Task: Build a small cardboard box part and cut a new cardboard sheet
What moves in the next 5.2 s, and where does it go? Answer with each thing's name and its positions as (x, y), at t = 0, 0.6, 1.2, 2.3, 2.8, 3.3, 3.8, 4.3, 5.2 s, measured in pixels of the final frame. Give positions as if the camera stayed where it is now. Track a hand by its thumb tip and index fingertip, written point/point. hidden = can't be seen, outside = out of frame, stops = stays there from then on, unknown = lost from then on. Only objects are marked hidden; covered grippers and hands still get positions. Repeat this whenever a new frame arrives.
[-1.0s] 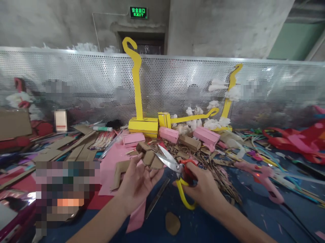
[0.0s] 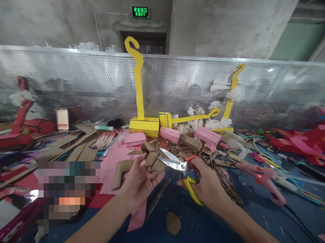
small brown cardboard box: (153, 157) (155, 158) (155, 157) (151, 161) (151, 162) (150, 166) (150, 167) (150, 166) (155, 166)
left hand: (147, 155)/(154, 158) (149, 155)/(154, 159) (149, 154)/(156, 158) (146, 155)/(154, 161) (147, 154)/(160, 159) (151, 156)/(161, 163) (153, 157)/(159, 166) (153, 157)/(160, 166) (163, 166)/(160, 157)
right hand: (183, 177)/(188, 171) (183, 180)/(189, 176) (183, 176)/(196, 180) (182, 180)/(184, 172) (181, 173)/(189, 171) (183, 174)/(187, 167) (184, 176)/(186, 165) (184, 174)/(185, 165) (183, 172)/(188, 162)

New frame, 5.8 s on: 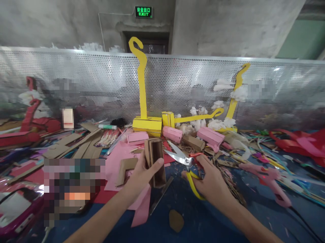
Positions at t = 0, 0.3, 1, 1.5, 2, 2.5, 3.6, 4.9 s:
small brown cardboard box: (155, 163) (152, 159) (152, 157) (151, 155) (147, 151) (148, 153) (154, 156) (153, 160)
scissors with red and yellow handles: (188, 164) (189, 164) (188, 164) (188, 166) (181, 173) stops
left hand: (163, 159)/(156, 149) (150, 149)/(156, 154) (147, 150)/(150, 150) (152, 154)/(154, 153) (150, 150)/(151, 145) (145, 148)/(151, 146) (153, 151)/(159, 155) (155, 153)/(156, 156)
right hand: (186, 171)/(191, 164) (185, 169)/(193, 166) (184, 171)/(192, 168) (184, 171)/(192, 169) (181, 182)/(184, 174) (185, 184)/(184, 176) (191, 176)/(189, 169) (189, 177)/(190, 176)

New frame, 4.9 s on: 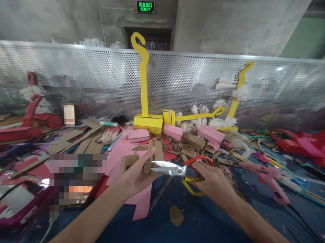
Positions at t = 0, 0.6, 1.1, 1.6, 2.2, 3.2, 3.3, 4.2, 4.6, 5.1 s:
scissors with red and yellow handles: (182, 172) (181, 173) (181, 174) (181, 175) (182, 179) (181, 175) (182, 176) (183, 172) (184, 173) (186, 172)
left hand: (156, 150)/(157, 153) (159, 150)/(159, 159) (159, 149)/(160, 164) unknown
right hand: (189, 174)/(191, 173) (184, 176)/(188, 167) (187, 178)/(188, 170) (186, 179)/(189, 173) (191, 174)/(193, 181) (186, 178)/(188, 174) (186, 178)/(189, 175) (184, 177)/(190, 168) (185, 175)/(190, 172) (191, 169)/(193, 171)

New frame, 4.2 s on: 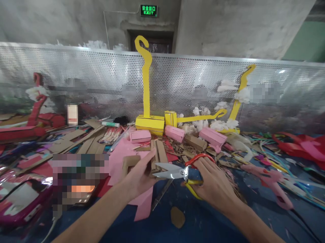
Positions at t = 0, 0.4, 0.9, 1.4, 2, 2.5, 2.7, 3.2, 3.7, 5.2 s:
small brown cardboard box: (159, 156) (160, 157) (161, 159) (159, 164) (159, 158) (157, 156) (159, 156) (159, 159) (159, 160) (160, 164)
scissors with red and yellow handles: (185, 174) (185, 175) (188, 174) (198, 163) (191, 167) (188, 169) (188, 169) (187, 171) (187, 172) (186, 175)
left hand: (159, 150)/(161, 157) (158, 150)/(161, 158) (161, 153)/(163, 156) (165, 156)/(165, 156) (172, 167)/(164, 157) (165, 164)/(158, 145) (164, 165)/(161, 146) (159, 164)/(161, 148) (156, 162)/(160, 148) (157, 163)/(163, 152)
right hand: (185, 179)/(192, 170) (187, 177)/(191, 173) (193, 171)/(195, 173) (191, 165)/(198, 164) (187, 173)/(194, 171) (185, 176)/(192, 172) (185, 176)/(193, 173) (183, 179)/(194, 177) (184, 182)/(196, 182) (180, 188)/(187, 174)

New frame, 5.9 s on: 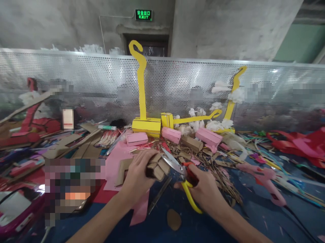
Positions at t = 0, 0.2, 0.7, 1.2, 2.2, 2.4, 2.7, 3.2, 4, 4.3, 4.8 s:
small brown cardboard box: (157, 167) (157, 166) (159, 171) (160, 170) (158, 165) (155, 162) (150, 155) (150, 155) (151, 157) (151, 157) (153, 160)
scissors with red and yellow handles: (183, 175) (183, 174) (182, 176) (183, 175) (186, 170) (186, 170) (185, 170) (184, 170) (181, 169) (179, 171) (177, 174)
left hand: (151, 168)/(159, 154) (152, 169)/(159, 154) (154, 172)/(163, 159) (155, 173)/(163, 161) (158, 172)/(159, 154) (159, 168)/(158, 153) (156, 163)/(153, 153) (161, 161)/(154, 150) (163, 164)/(153, 152) (164, 164)/(154, 151) (159, 167)/(154, 153)
right hand: (178, 182)/(191, 182) (178, 181)/(191, 183) (177, 187)/(184, 176) (176, 183)/(189, 182) (180, 173)/(191, 174) (180, 176)/(187, 173) (180, 177)/(188, 175) (179, 178)/(187, 176) (180, 175)/(182, 173) (177, 178)/(183, 180) (177, 183)/(185, 187)

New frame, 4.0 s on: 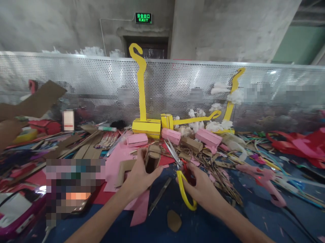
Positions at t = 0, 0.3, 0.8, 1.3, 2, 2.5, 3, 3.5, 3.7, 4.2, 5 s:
small brown cardboard box: (151, 158) (151, 158) (153, 161) (151, 159) (150, 162) (144, 157) (142, 155) (139, 152) (141, 153) (139, 154) (150, 168)
scissors with red and yellow handles: (181, 169) (179, 172) (177, 175) (185, 167) (180, 170) (175, 179) (177, 174) (177, 176) (175, 177) (173, 178) (182, 169)
left hand: (163, 165)/(153, 153) (164, 165)/(154, 152) (159, 168)/(154, 154) (155, 156)/(152, 151) (149, 151)/(149, 148) (140, 147)/(144, 145) (136, 143)/(143, 141) (131, 141)/(140, 140) (133, 143)/(141, 141) (133, 144)/(141, 141) (147, 151)/(155, 156)
right hand: (180, 176)/(182, 174) (177, 178)/(183, 181) (177, 184)/(185, 188) (180, 177)/(184, 174) (178, 183)/(180, 176) (178, 190)/(178, 183) (181, 183)/(185, 183) (179, 188)/(180, 174) (181, 190)/(178, 175) (179, 191)/(178, 182) (181, 178)/(186, 173)

